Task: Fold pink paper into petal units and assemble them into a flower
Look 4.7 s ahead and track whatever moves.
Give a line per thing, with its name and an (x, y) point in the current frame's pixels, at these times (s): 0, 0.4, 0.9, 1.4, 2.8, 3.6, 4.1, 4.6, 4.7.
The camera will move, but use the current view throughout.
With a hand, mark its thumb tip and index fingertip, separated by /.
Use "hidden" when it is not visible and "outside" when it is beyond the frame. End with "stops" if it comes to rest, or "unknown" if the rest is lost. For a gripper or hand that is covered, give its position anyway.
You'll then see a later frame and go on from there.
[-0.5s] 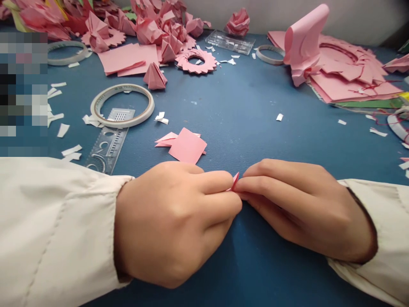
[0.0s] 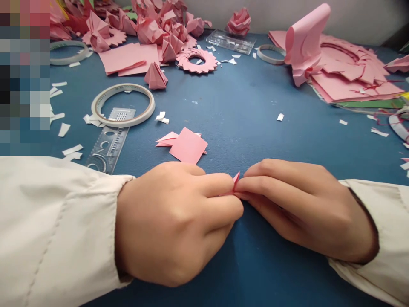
folded pink paper petal: (236, 182) (236, 183) (234, 183) (233, 184) (234, 184) (233, 185) (235, 190) stops
left hand: (224, 205)/(212, 231) (224, 212)/(202, 237) (225, 212)/(214, 221) (222, 212)/(214, 223) (222, 205)/(219, 211) (215, 200)/(223, 211) (213, 196)/(220, 214) (222, 205)/(211, 219) (222, 207)/(214, 217)
right hand: (243, 184)/(233, 195) (242, 185)/(231, 194) (241, 185)/(234, 196) (242, 185)/(234, 194) (241, 184)/(238, 201) (241, 185)/(236, 198) (256, 208)/(240, 208) (256, 220)/(245, 224) (255, 226)/(241, 227)

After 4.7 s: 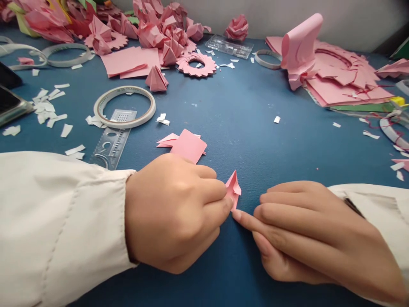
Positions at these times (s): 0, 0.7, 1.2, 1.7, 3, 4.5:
left hand: (221, 205)/(213, 215) (204, 175)/(201, 195) (208, 177)/(208, 196) (205, 178)/(211, 197) (210, 174)/(210, 194) (219, 173)/(225, 194)
right hand: (251, 223)/(239, 226) (236, 186)/(238, 201) (240, 188)/(242, 206) (243, 181)/(239, 200) (250, 190)/(225, 193) (240, 178)/(240, 199)

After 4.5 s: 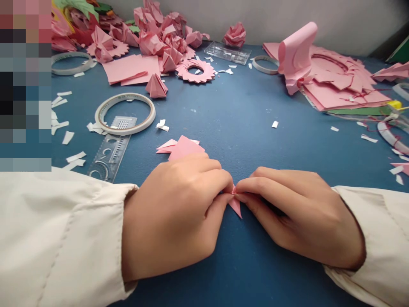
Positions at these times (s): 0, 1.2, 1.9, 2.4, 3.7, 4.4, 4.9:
folded pink paper petal: (235, 202) (233, 199) (233, 199) (231, 180) (231, 195) (227, 198) (232, 198)
left hand: (218, 180)/(224, 200) (219, 181)/(221, 203) (211, 177)/(216, 196) (220, 189)/(212, 215) (218, 216)/(212, 227) (210, 181)/(211, 196) (209, 185)/(220, 204)
right hand: (239, 185)/(240, 205) (237, 188)/(236, 204) (239, 190)/(235, 204) (237, 189)/(233, 204) (240, 185)/(235, 203) (238, 194)/(235, 204) (238, 185)/(231, 198)

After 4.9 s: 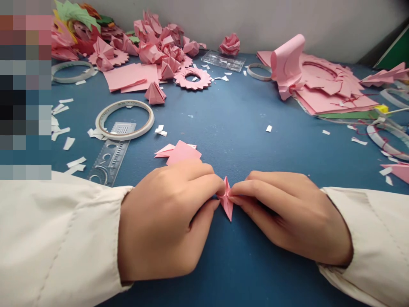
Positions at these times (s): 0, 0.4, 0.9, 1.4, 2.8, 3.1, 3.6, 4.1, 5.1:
folded pink paper petal: (227, 200) (225, 201) (228, 201) (245, 190) (254, 203) (250, 195) (244, 191) (245, 208) (250, 216)
left hand: (205, 188)/(216, 206) (210, 184)/(213, 205) (203, 174)/(227, 188) (224, 187)/(228, 206) (249, 239)/(265, 273) (252, 213)/(252, 254) (253, 200)/(239, 252) (255, 195)/(242, 252) (252, 216)/(236, 259)
right hand: (232, 187)/(227, 200) (234, 192)/(226, 200) (238, 191)/(228, 199) (244, 209)/(234, 196) (244, 206)/(240, 204) (272, 212)/(235, 193) (263, 214)/(230, 209) (235, 194)/(248, 214) (255, 179)/(242, 221)

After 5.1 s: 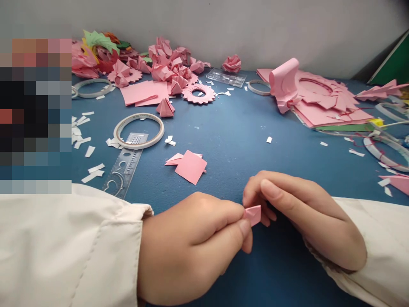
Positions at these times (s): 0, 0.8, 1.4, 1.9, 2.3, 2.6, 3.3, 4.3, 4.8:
folded pink paper petal: (253, 215) (252, 226) (271, 238) (179, 131) (174, 133) (174, 133) (181, 139) (188, 136) (188, 138)
small pink paper square: (191, 167) (191, 167) (191, 167) (191, 167) (203, 166) (234, 219) (232, 213) (231, 212) (229, 206)
folded pink paper petal: hidden hidden hidden hidden hidden (194, 157) (197, 148) stops
left hand: (255, 219)/(242, 258) (244, 240)/(227, 263) (225, 243)/(212, 271) (149, 144)/(154, 162) (189, 162)/(183, 175) (238, 229)/(223, 209) (170, 150)/(181, 136) (166, 147)/(176, 157) (226, 225)/(212, 233)
right hand: (256, 185)/(246, 224) (242, 221)/(269, 252) (261, 231)/(295, 254) (240, 207)/(264, 239) (239, 204)/(256, 237) (236, 230)/(233, 218) (242, 204)/(232, 216) (246, 208)/(230, 217) (240, 210)/(225, 208)

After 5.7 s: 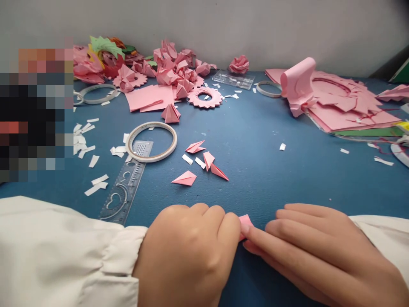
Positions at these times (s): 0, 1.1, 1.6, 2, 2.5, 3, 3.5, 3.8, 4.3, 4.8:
small pink paper square: (245, 225) (236, 211) (237, 210) (237, 210) (237, 211) (238, 210) (242, 211) (249, 215) hidden hidden
left hand: (222, 216)/(214, 265) (219, 218)/(230, 225) (206, 225)/(229, 217) (267, 247)/(249, 211) (267, 260)/(244, 224) (225, 230)/(225, 238) (236, 205)/(222, 232) (245, 209)/(229, 219) (244, 226)/(233, 237) (257, 232)/(241, 219)
right hand: (254, 233)/(236, 230) (247, 277)/(245, 230) (242, 243)/(241, 225) (255, 221)/(241, 221) (255, 220)/(239, 218) (246, 234)/(236, 226) (250, 221)/(250, 232) (249, 220)/(237, 205) (248, 223)/(234, 205) (248, 229)/(235, 212)

